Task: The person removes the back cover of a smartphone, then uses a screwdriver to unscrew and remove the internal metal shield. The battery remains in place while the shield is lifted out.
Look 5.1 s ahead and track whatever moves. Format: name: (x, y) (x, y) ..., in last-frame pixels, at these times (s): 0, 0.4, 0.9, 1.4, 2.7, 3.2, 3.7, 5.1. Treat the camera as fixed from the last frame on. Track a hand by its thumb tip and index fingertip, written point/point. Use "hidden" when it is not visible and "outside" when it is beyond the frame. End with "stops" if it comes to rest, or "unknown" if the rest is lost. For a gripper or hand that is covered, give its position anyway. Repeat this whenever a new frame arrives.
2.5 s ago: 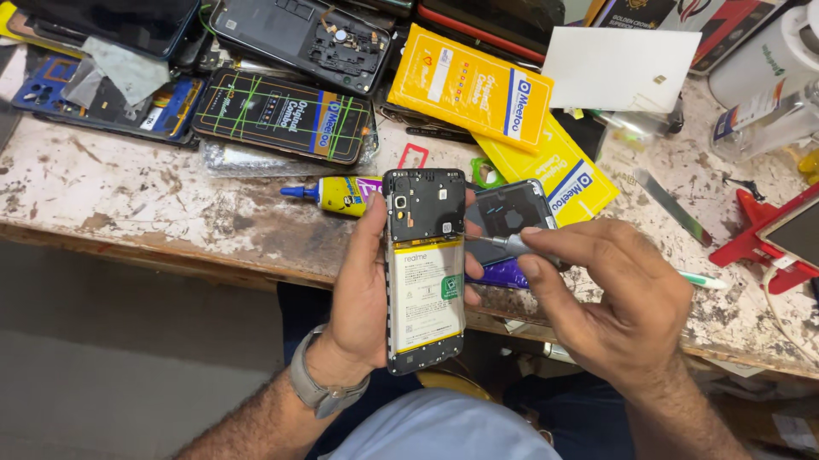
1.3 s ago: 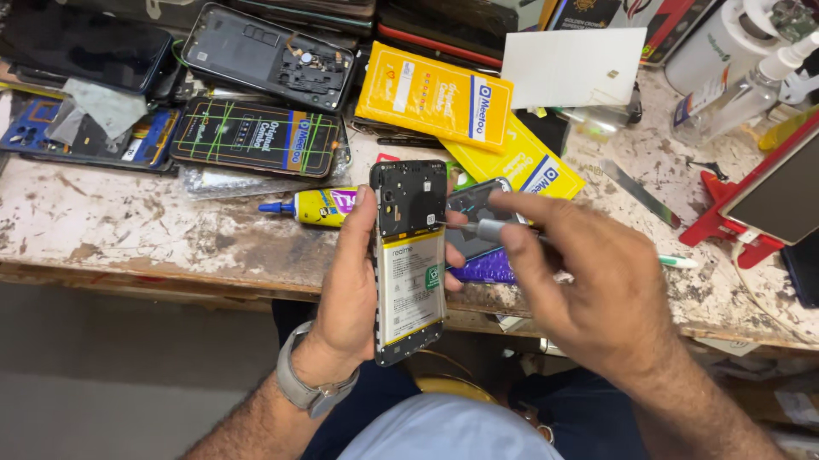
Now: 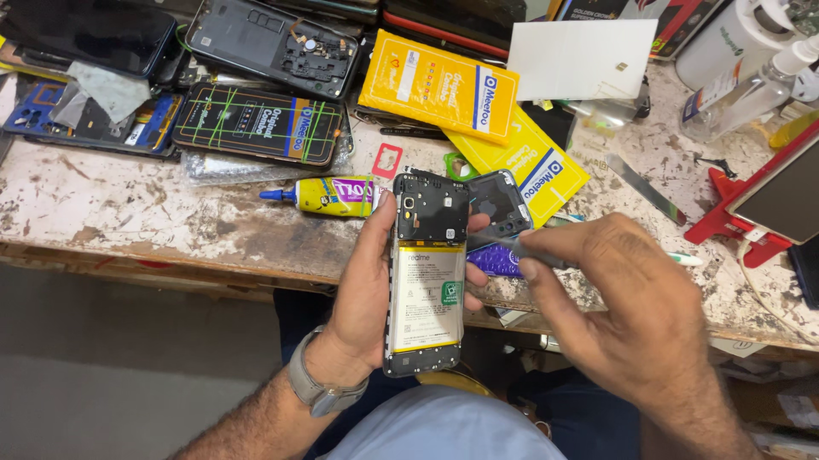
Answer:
silver precision screwdriver: (525, 249) (493, 262) (510, 252) (500, 245) (484, 259) (491, 256) (501, 246) (477, 237)
left hand: (383, 200)/(473, 208) (391, 202)/(482, 213) (398, 203)/(481, 216) (395, 198)/(472, 202) (400, 202)/(482, 212) (402, 204)/(475, 222) (397, 198)/(470, 208) (395, 211)/(473, 230)
right hand: (527, 268)/(533, 240) (489, 280)/(497, 252) (498, 273)/(500, 226) (499, 267)/(513, 211) (478, 277)/(486, 252) (482, 292)/(489, 227) (493, 264)/(500, 223) (482, 256)/(486, 228)

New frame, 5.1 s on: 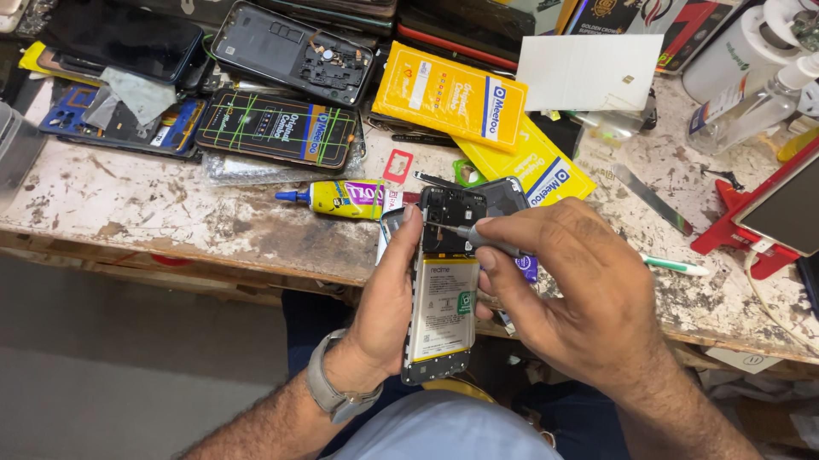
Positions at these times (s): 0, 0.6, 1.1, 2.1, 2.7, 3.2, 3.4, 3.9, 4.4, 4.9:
silver precision screwdriver: (484, 238) (492, 241) (506, 233) (526, 238) (496, 237) (507, 236) (515, 234) (510, 232) (517, 239) (527, 232)
left hand: (405, 213)/(480, 234) (407, 213)/(474, 236) (403, 209)/(475, 233) (388, 211)/(480, 222) (394, 216)/(476, 236) (403, 222)/(477, 242) (399, 219)/(473, 238) stops
right hand: (488, 256)/(493, 229) (485, 273)/(489, 217) (498, 257)/(513, 204) (523, 256)/(526, 233) (496, 255)/(502, 228) (500, 260)/(509, 202) (513, 250)/(516, 198) (499, 248)/(515, 213) (510, 252)/(511, 230) (523, 248)/(530, 226)

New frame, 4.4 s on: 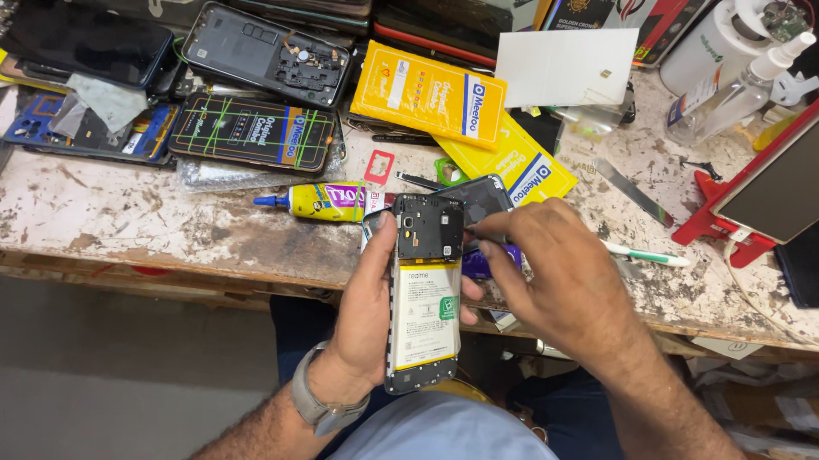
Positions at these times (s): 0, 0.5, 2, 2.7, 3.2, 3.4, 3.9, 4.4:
silver precision screwdriver: (499, 235) (507, 227) (510, 224) (497, 233) (506, 222) (505, 223) (508, 214) (515, 211)
right hand: (493, 248)/(493, 226) (504, 243)/(510, 221) (500, 238)/(521, 198) (500, 251)/(494, 226) (505, 238)/(510, 214) (504, 236)/(511, 212) (519, 228)/(519, 187) (508, 224)/(524, 192)

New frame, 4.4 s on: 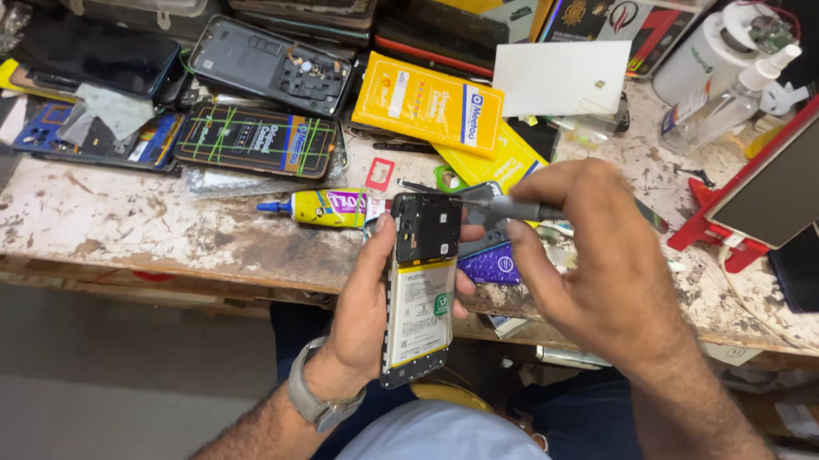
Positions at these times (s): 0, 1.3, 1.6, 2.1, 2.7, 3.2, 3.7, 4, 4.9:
opened smartphone with exposed battery: (421, 289) (430, 288) (435, 294) (432, 295) (427, 293) (420, 294) (423, 288) (433, 295) (435, 298)
silver precision screwdriver: (514, 208) (530, 230) (502, 230) (496, 233) (505, 222) (525, 219) (516, 234) (498, 226) (497, 227)
black internal shield plate: (426, 226) (434, 228) (442, 235) (442, 239) (438, 235) (428, 233) (426, 227) (442, 235) (446, 239)
left hand: (379, 216)/(460, 215) (384, 216)/(478, 226) (392, 225)/(475, 245) (399, 229)/(474, 237) (394, 227)/(473, 234) (381, 224)/(460, 227) (381, 217)/(466, 220) (395, 223)/(476, 240) (403, 229)/(478, 250)
right hand: (508, 221)/(523, 190) (525, 239)/(538, 217) (499, 242)/(507, 217) (494, 250)/(501, 211) (495, 243)/(517, 199) (528, 231)/(528, 214) (516, 254)/(515, 228) (497, 240)/(506, 214) (496, 247)/(496, 210)

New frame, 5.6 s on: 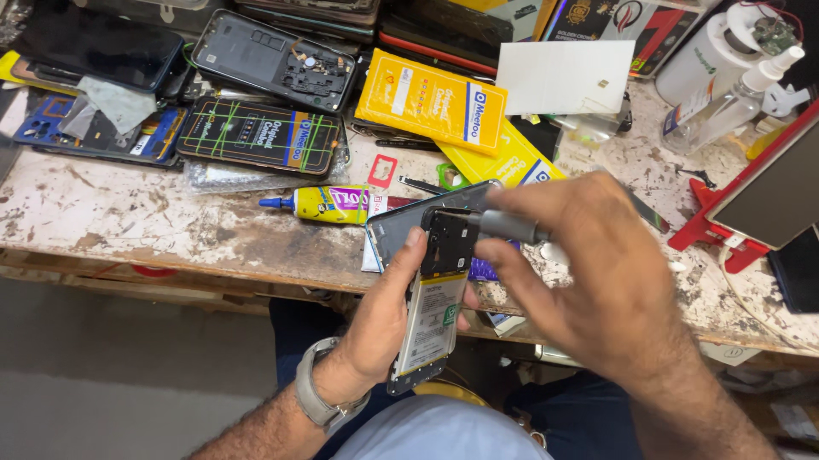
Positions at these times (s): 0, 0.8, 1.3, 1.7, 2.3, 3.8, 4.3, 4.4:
opened smartphone with exposed battery: (433, 300) (435, 294) (433, 293) (419, 285) (425, 276) (434, 290) (428, 298) (425, 300)
silver precision screwdriver: (505, 225) (516, 217) (515, 218) (544, 209) (643, 188) (616, 198) stops
black internal shield plate: (449, 241) (450, 235) (450, 234) (421, 221) (425, 213) (433, 211) (457, 182) (456, 183)
left hand: (407, 231)/(482, 248) (410, 224)/(479, 244) (411, 225)/(480, 239) (378, 216)/(456, 220) (377, 206)/(463, 209) (393, 217)/(467, 233) (393, 225)/(470, 243) (392, 226)/(469, 243)
right hand: (499, 244)/(506, 203) (500, 237)/(526, 197) (504, 227)/(519, 198) (538, 225)/(541, 203) (629, 187)/(652, 185) (469, 270)/(444, 212) (494, 177)/(482, 165) (486, 181)/(485, 164)

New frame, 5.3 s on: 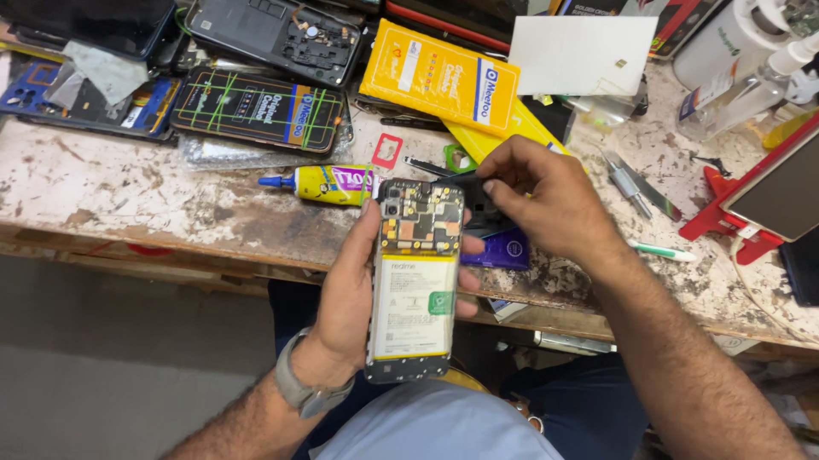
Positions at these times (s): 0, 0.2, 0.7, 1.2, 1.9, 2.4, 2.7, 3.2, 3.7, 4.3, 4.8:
opened smartphone with exposed battery: (415, 281) (415, 277) (423, 277) (429, 277) (399, 238) (405, 243) (423, 221) (456, 284) (448, 272) (461, 259) (448, 264)
left hand: (368, 205)/(461, 217) (363, 205)/(456, 214) (368, 213)/(444, 211) (374, 220)/(450, 228) (309, 224)/(405, 165) (302, 219)/(402, 168) (279, 224)/(408, 161) (403, 212)/(508, 256) (380, 219)/(484, 202) (435, 287)/(486, 199) (457, 321)/(469, 212)
right hand: (490, 190)/(488, 177) (484, 190)/(484, 175) (453, 256)/(462, 232) (460, 260)/(472, 245) (462, 262)/(475, 249) (473, 253)/(471, 247) (496, 254)/(508, 206) (472, 250)/(476, 185) (443, 294)/(447, 274) (450, 304)/(465, 282) (451, 331)/(457, 316)

